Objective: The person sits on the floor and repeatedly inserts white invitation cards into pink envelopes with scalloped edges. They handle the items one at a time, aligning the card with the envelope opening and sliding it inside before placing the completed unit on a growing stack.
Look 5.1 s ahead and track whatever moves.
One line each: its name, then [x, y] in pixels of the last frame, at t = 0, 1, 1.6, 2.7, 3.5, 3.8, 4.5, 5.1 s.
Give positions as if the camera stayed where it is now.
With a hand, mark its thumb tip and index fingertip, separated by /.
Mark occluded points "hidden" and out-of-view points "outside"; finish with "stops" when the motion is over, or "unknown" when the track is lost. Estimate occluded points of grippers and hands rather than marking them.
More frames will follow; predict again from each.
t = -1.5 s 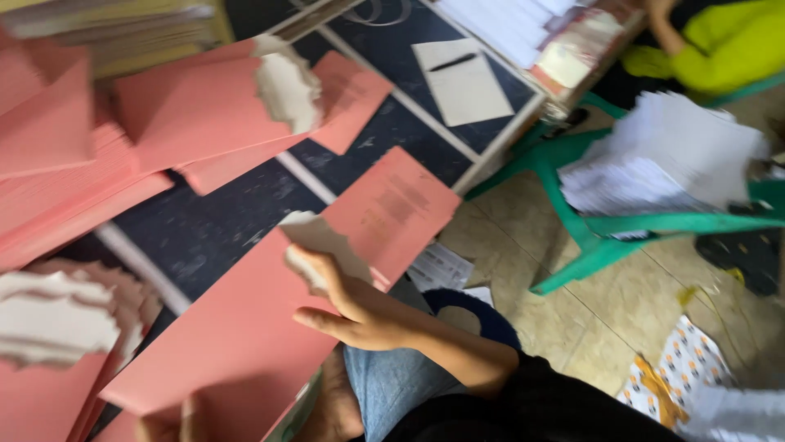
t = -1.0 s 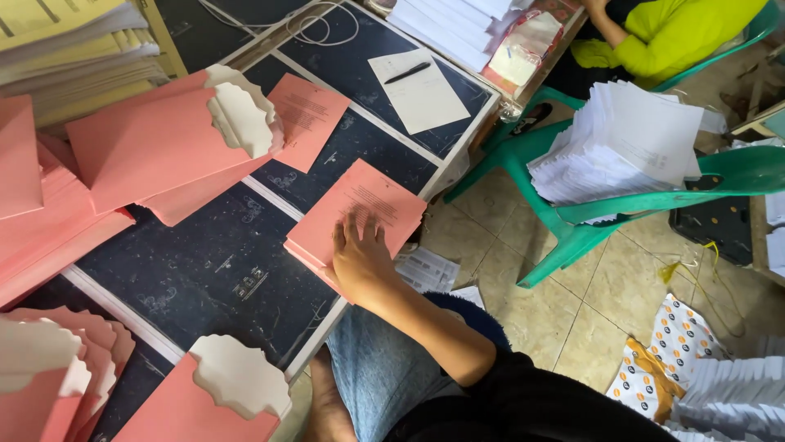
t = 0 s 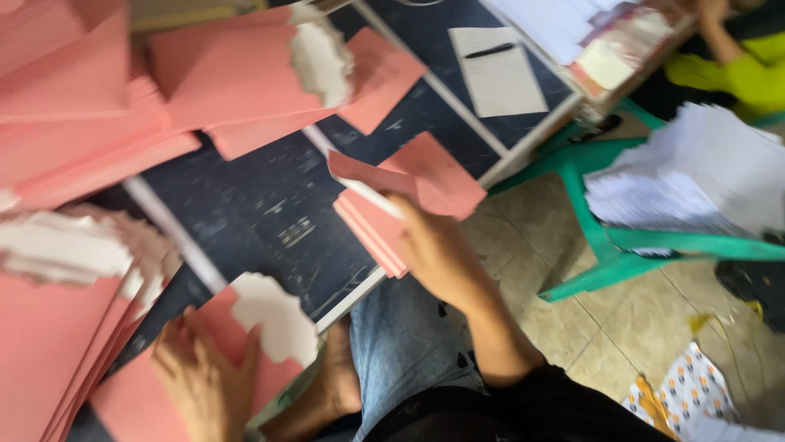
pink scalloped envelope: [206, 366] [209, 362] [198, 377] [250, 335] [82, 354] outside stops
white and pink invitation card: [374, 184] [313, 224] [338, 258] [300, 286] hidden hidden hidden hidden
pink scalloped envelope: hidden outside outside outside outside outside [192, 394] [127, 429]
white and pink invitation card: [435, 182] [435, 182] [435, 182] [435, 182] [435, 182] [417, 199] [366, 209] [320, 259]
left hand: [257, 323]/[187, 312] [189, 303]/[155, 308] [201, 326]/[151, 316] [202, 369]/[70, 376] outside outside [232, 334]/[178, 319] [195, 328]/[99, 338]
right hand: [407, 236]/[386, 196] [333, 223]/[358, 158] [353, 247]/[369, 178] [310, 284]/[317, 219] [365, 235]/[377, 183] [376, 236]/[397, 186] [423, 214]/[414, 180] [363, 239]/[360, 186]

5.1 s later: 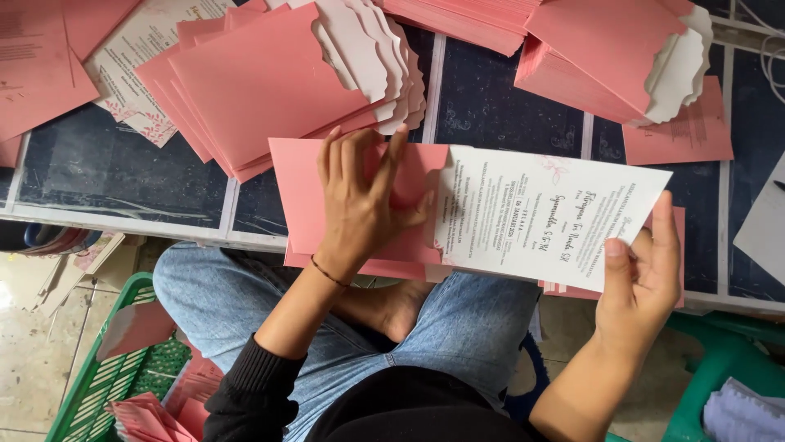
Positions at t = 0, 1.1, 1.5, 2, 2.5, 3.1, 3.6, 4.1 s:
pink scalloped envelope: [365, 203] [416, 198] [430, 209] [425, 211] [311, 73] [297, 79] stops
white and pink invitation card: [546, 221] [562, 209] [580, 221] hidden hidden hidden hidden hidden
pink scalloped envelope: [374, 266] [374, 266] [374, 266] [374, 266] [374, 266] [387, 221] [363, 220] [397, 232]
white and pink invitation card: [675, 252] [675, 252] [675, 252] [675, 252] [636, 247] [628, 191] [534, 226] [479, 237]
left hand: [432, 180]/[403, 128] [339, 181]/[319, 132] [364, 192]/[340, 138] [367, 203]/[345, 147] [321, 130]/[309, 85] [425, 213]/[411, 172] [427, 212]/[399, 157] [458, 236]/[435, 164]
right hand: [615, 242]/[668, 203] [584, 236]/[639, 195] [566, 241]/[623, 191] [549, 246]/[569, 195] [567, 242]/[620, 229] [700, 253]/[722, 232] [592, 245]/[638, 211] [489, 260]/[522, 210]

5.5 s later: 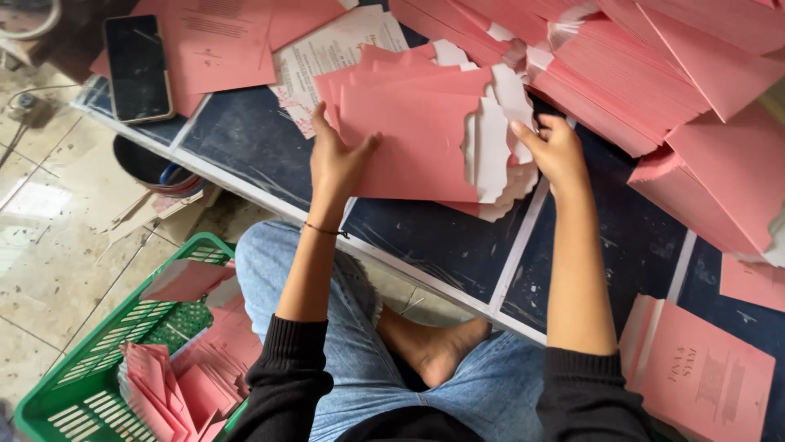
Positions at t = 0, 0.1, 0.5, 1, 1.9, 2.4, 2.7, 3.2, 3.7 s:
pink scalloped envelope: [420, 145] [417, 155] [424, 167] [449, 189] hidden hidden hidden hidden hidden
stack of filled pink envelopes: [423, 135] [425, 141] [429, 156] [454, 160] [526, 217] [513, 213] [511, 204] [520, 210] [493, 219]
left hand: [380, 136]/[322, 102] [381, 144]/[317, 109] [387, 152]/[320, 114] [414, 173]/[338, 102] [458, 249]/[435, 117] [463, 257]/[406, 114] [461, 239]/[408, 113] [476, 240]/[439, 140] [431, 238]/[418, 203]
right hand: [514, 120]/[540, 117] [508, 132]/[530, 130] [510, 152]/[535, 137] [521, 168]/[562, 147] [588, 274]/[650, 210] [542, 271]/[615, 191] [554, 267]/[607, 191] [553, 270]/[677, 157] [486, 249]/[504, 185]

